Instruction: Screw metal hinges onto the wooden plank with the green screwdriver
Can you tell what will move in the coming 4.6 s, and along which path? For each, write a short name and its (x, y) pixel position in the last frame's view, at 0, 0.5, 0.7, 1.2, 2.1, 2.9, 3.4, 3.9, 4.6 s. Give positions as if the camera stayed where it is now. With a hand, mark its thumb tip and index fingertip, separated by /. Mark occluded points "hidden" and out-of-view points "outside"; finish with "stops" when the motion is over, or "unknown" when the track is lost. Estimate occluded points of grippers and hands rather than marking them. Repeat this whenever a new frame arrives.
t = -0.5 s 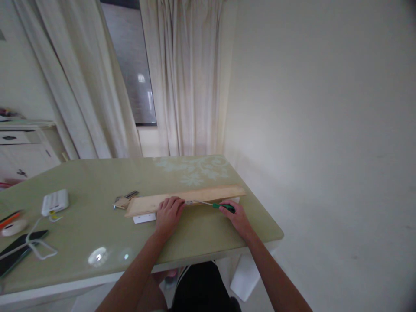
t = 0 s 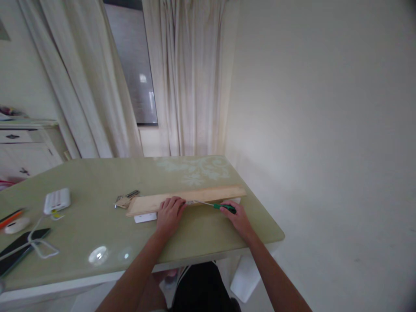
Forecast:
green-handled screwdriver: (216, 205) (216, 206) (216, 206) (219, 204) (194, 187) (188, 183) (184, 185) stops
right hand: (221, 208)/(220, 206) (221, 208)/(220, 206) (221, 208)/(220, 207) (225, 202)/(228, 203) (192, 179)/(198, 178) (180, 172)/(187, 175) (176, 174)/(181, 175) (179, 176)/(180, 178) (180, 179)/(180, 179)

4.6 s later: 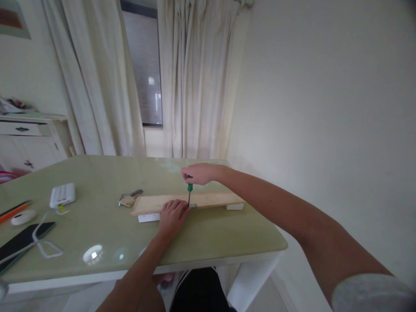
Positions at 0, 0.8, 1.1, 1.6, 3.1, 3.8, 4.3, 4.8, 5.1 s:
right hand: (187, 181)/(187, 180) (185, 184)/(193, 177) (193, 187)/(190, 178) (185, 181)/(188, 179) (184, 178)/(184, 176) (182, 177)/(183, 177) (182, 177)/(181, 175) (178, 177)/(178, 166) (180, 177)/(181, 171)

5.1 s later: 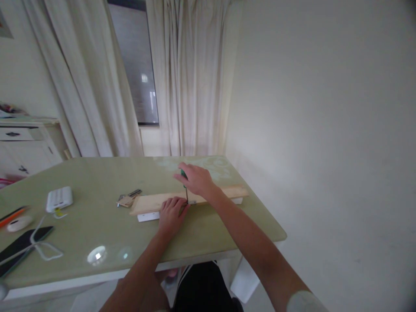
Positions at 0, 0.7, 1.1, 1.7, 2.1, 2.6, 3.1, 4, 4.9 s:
right hand: (177, 175)/(178, 169) (179, 173)/(181, 175) (182, 172)/(179, 171) (181, 172)/(189, 173) unknown

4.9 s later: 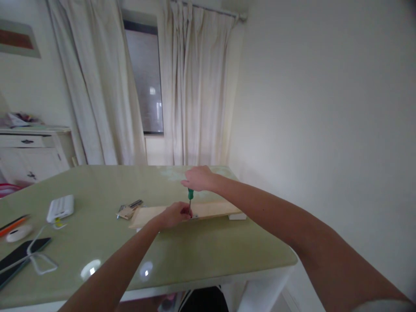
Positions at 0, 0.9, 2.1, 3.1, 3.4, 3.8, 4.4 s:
right hand: (181, 183)/(187, 182) (185, 183)/(185, 184) (180, 186)/(182, 185) (180, 185)/(178, 182) (179, 187)/(176, 176) (184, 188)/(182, 179) (187, 181)/(184, 182)

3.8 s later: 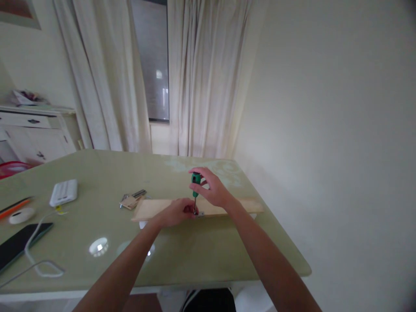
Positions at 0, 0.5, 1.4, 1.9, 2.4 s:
right hand: (191, 183)/(190, 173) (195, 176)/(192, 176) (194, 185)/(194, 185) (193, 185)/(197, 185) (196, 190)/(194, 186)

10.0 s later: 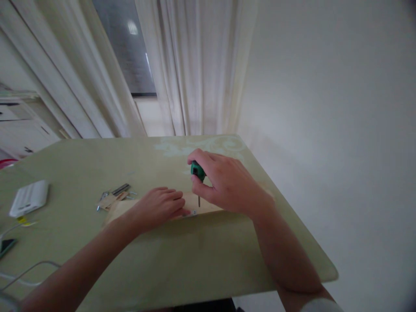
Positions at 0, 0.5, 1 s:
small metal screw: (122, 208) (86, 206) (99, 212)
left hand: (187, 209)/(175, 211) (100, 199)/(98, 200) (102, 210)/(100, 208)

